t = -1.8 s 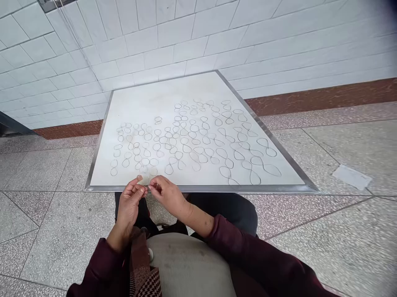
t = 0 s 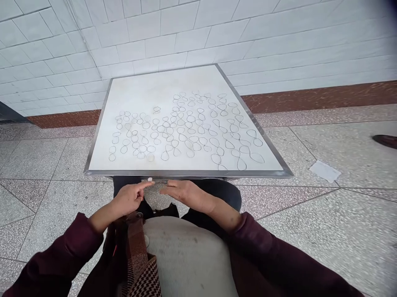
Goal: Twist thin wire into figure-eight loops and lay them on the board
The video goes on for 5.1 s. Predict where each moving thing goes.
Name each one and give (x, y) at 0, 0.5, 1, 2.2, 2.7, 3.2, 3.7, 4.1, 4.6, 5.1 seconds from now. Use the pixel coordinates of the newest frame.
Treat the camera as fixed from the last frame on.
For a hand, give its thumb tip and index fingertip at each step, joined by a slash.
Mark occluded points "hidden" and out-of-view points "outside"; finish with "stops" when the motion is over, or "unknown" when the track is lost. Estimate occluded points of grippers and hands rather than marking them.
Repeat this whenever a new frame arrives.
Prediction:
thin silver wire: (155, 190) (160, 191) (156, 197) (171, 176) (169, 183) (173, 182) (176, 194) (177, 193) (172, 196) (172, 194)
left hand: (141, 199)/(155, 185) (145, 198)/(163, 178) (151, 203)/(169, 184) (164, 175)/(158, 163) (167, 177)/(161, 163) (176, 188)/(171, 169) (176, 188)/(172, 169) (177, 187)/(173, 170) (176, 188)/(172, 171) (174, 187)/(167, 169)
right hand: (168, 191)/(160, 193) (173, 194)/(165, 195) (165, 202)/(159, 205) (177, 180)/(175, 184) (172, 186)/(169, 188) (176, 181)/(172, 176) (178, 183)/(175, 176) (178, 181)/(177, 178) (183, 185)/(182, 183) (180, 179)/(182, 180)

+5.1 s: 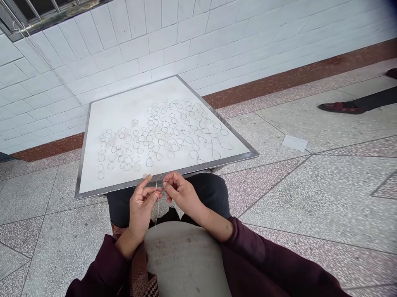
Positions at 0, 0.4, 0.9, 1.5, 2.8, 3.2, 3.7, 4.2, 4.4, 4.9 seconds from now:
thin silver wire: (158, 199) (155, 193) (155, 193) (156, 202) (156, 196) (156, 196) (153, 198) (153, 205) stops
left hand: (157, 191)/(150, 176) (154, 190)/(148, 176) (158, 194)/(152, 178) (160, 197)/(150, 178) (158, 198)/(151, 182) (159, 199)/(152, 181) (152, 191)/(146, 175) (149, 189)/(146, 172) stops
right hand: (162, 183)/(164, 183) (160, 185)/(161, 180) (158, 186)/(156, 189) (159, 192)/(160, 198) (161, 188)/(156, 192) (159, 187)/(157, 189) (155, 188)/(154, 189) (155, 186)/(151, 190) (155, 186)/(153, 190) (153, 187)/(150, 187)

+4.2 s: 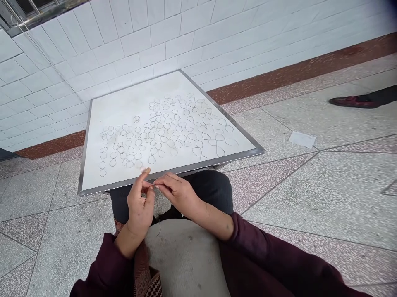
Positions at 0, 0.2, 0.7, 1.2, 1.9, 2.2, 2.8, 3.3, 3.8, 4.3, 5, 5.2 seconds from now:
thin silver wire: (156, 202) (156, 202) (155, 203) (156, 203) (164, 204) (165, 206) (153, 188) (147, 192) (141, 197) stops
left hand: (152, 186)/(148, 169) (152, 185)/(148, 168) (149, 184)/(147, 169) (149, 186)/(150, 170) (162, 196)/(155, 179) (163, 195)/(154, 178) (153, 190)/(143, 174) (142, 186)/(132, 174) (133, 186)/(121, 175) (126, 188)/(115, 178) stops
right hand: (158, 183)/(154, 187) (158, 184)/(155, 187) (155, 184)/(153, 184) (155, 186)/(156, 187) (162, 179)/(164, 180) (161, 179)/(164, 181) (158, 183)/(156, 182) (149, 198)/(149, 198) (145, 203)/(149, 209) (145, 206)/(148, 212) (147, 203)/(147, 207) (147, 203)/(147, 206)

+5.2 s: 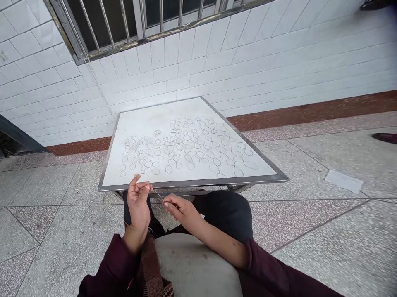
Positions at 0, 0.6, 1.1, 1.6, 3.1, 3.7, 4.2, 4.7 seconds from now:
thin silver wire: (158, 195) (157, 200) (154, 202) (151, 200) (160, 191) (167, 191) (175, 188) (171, 192)
left hand: (147, 184)/(138, 176) (154, 187)/(148, 179) (153, 189)/(144, 179) (144, 186)/(136, 176) (162, 192)/(150, 177) (171, 197)/(162, 181) (175, 201)/(168, 188) (173, 198)/(168, 187)
right hand: (165, 203)/(164, 207) (159, 205)/(161, 206) (161, 209)/(162, 214) (166, 208)/(165, 213) (160, 187)/(161, 191) (166, 187)/(167, 191) (174, 177)/(176, 182) (167, 187)/(167, 190)

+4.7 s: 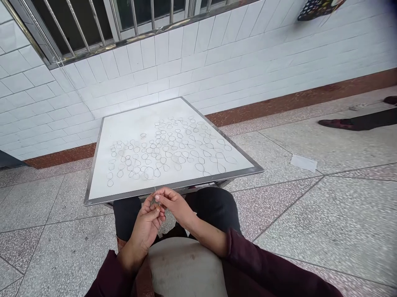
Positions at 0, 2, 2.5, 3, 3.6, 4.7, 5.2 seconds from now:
thin silver wire: (158, 202) (131, 130) stops
thin silver wire: (143, 135) (143, 135) (145, 137) (143, 138) (153, 182) (162, 194) (158, 195)
right hand: (155, 196)/(156, 198) (150, 129)/(150, 131) (147, 139)/(148, 140) (147, 147)/(146, 147) (162, 180)/(158, 180) (163, 185)/(157, 186) (160, 197)/(161, 187)

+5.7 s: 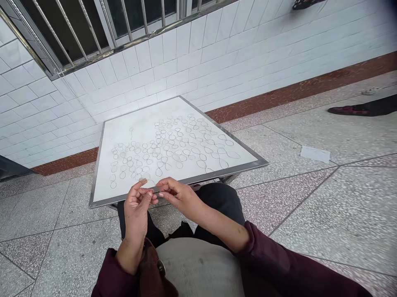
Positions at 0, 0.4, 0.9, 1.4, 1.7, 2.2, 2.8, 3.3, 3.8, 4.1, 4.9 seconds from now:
thin silver wire: (156, 191) (156, 192) (149, 191) (148, 191) (146, 192) (156, 187) (166, 189) (165, 190) (168, 196) (170, 198) (168, 192)
left hand: (151, 189)/(146, 180) (152, 192)/(148, 182) (137, 183)/(129, 174) (141, 179)/(133, 170) (141, 177)/(135, 169) (151, 180)/(134, 165) (164, 187)/(147, 170) (163, 188)/(150, 173) (168, 195)/(160, 178) (172, 199)/(164, 183) (162, 194)/(159, 183)
right hand: (161, 193)/(156, 187) (160, 194)/(155, 190) (161, 192)/(163, 194) (155, 199)/(156, 201) (158, 204)/(148, 198) (166, 191)/(160, 187) (168, 186)/(166, 188) (168, 188)/(166, 190) (168, 190)/(168, 195) (170, 191)/(171, 196) (174, 188)/(174, 194)

